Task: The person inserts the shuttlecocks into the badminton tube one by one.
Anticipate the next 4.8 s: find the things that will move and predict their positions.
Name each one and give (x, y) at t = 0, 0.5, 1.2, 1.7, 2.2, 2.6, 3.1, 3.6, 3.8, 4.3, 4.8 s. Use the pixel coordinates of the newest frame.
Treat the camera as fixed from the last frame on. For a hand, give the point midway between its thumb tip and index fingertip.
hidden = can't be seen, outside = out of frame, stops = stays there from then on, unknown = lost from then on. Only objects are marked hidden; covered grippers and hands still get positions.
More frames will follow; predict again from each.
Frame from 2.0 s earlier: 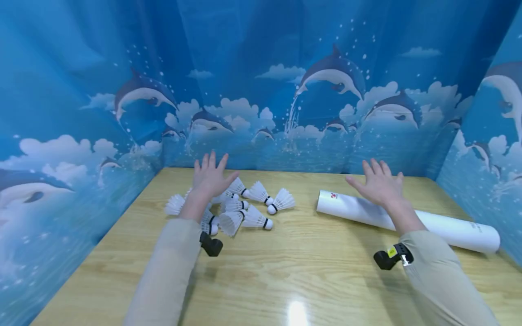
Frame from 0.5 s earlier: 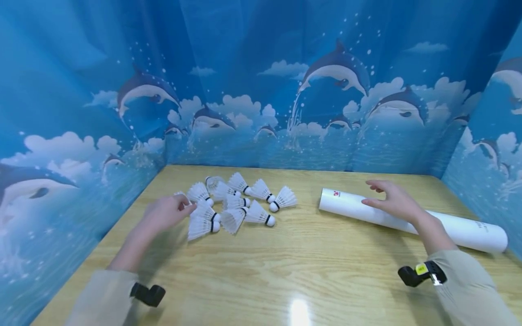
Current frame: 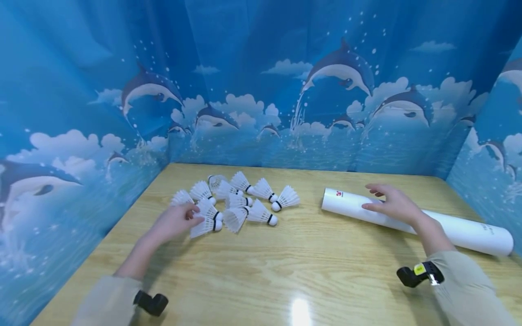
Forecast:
white badminton tube: (416, 221) (416, 220) (417, 221) (418, 219) (404, 217) (392, 216) stops
white shuttlecock: (206, 226) (205, 225) (207, 213) (221, 203) (245, 200) (262, 193) (276, 189) (289, 190) (292, 191) (296, 193) (300, 193)
left hand: (201, 216) (200, 216) (198, 204) (213, 196) (240, 193) (256, 188) (269, 183) (283, 184) (287, 186) (294, 188) (300, 190)
right hand: (363, 195) (359, 200) (359, 205) (361, 201) (353, 203) (346, 204) (343, 204) stops

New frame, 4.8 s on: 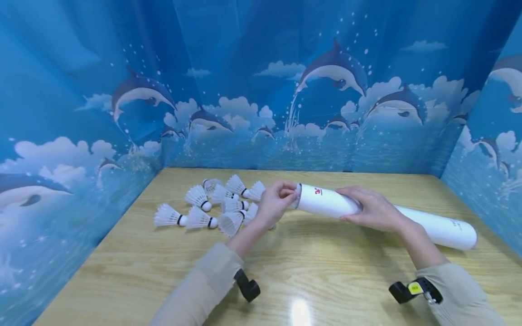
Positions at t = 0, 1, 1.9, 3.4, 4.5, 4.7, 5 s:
white shuttlecock: (231, 224) (231, 224) (231, 224) (233, 225) (228, 217) (227, 212) (232, 204)
left hand: (296, 193) (301, 198) (290, 201) (229, 215) (221, 209) (220, 204) (222, 197)

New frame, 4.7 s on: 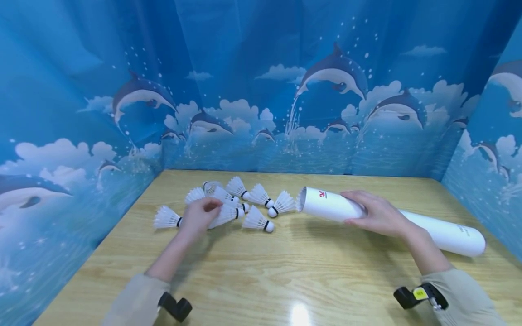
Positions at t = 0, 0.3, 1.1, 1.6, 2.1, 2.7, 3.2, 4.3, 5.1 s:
white shuttlecock: (228, 215) (233, 207) (265, 198) (285, 203) (292, 203) (295, 201) (297, 202) hidden hidden
left hand: (220, 207) (222, 199) (258, 193) (279, 196) (291, 197) (295, 197) (297, 201) (301, 206) (272, 200)

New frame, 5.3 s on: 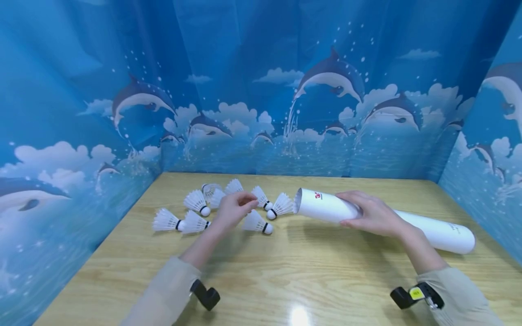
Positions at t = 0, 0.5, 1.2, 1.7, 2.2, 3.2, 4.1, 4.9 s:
white shuttlecock: (258, 224) (258, 224) (257, 224) (256, 224) (259, 214) (279, 204) (288, 205) (290, 203)
left hand: (257, 202) (245, 212) (248, 219) (248, 222) (247, 215) (268, 205) (285, 206) (291, 206)

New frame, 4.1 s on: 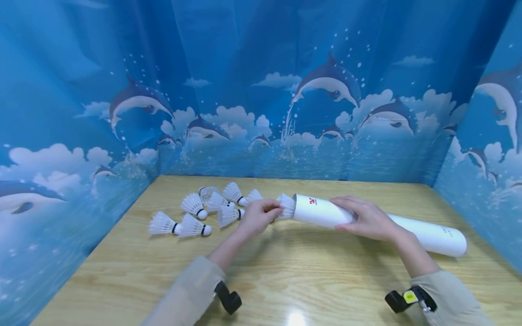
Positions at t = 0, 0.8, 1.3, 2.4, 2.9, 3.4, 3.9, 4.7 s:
left hand: (283, 209) (289, 209) (293, 211) (294, 214) (272, 205) (238, 203) (221, 207) (226, 212)

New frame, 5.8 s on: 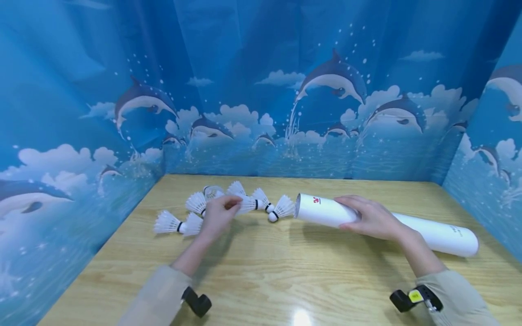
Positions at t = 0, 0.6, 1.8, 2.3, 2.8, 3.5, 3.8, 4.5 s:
white shuttlecock: (247, 204) (264, 204) (288, 208) (288, 208) (289, 208) (292, 209) hidden hidden
left hand: (241, 203) (257, 203) (288, 207) (289, 209) (287, 207) (293, 211) (296, 213) (297, 213)

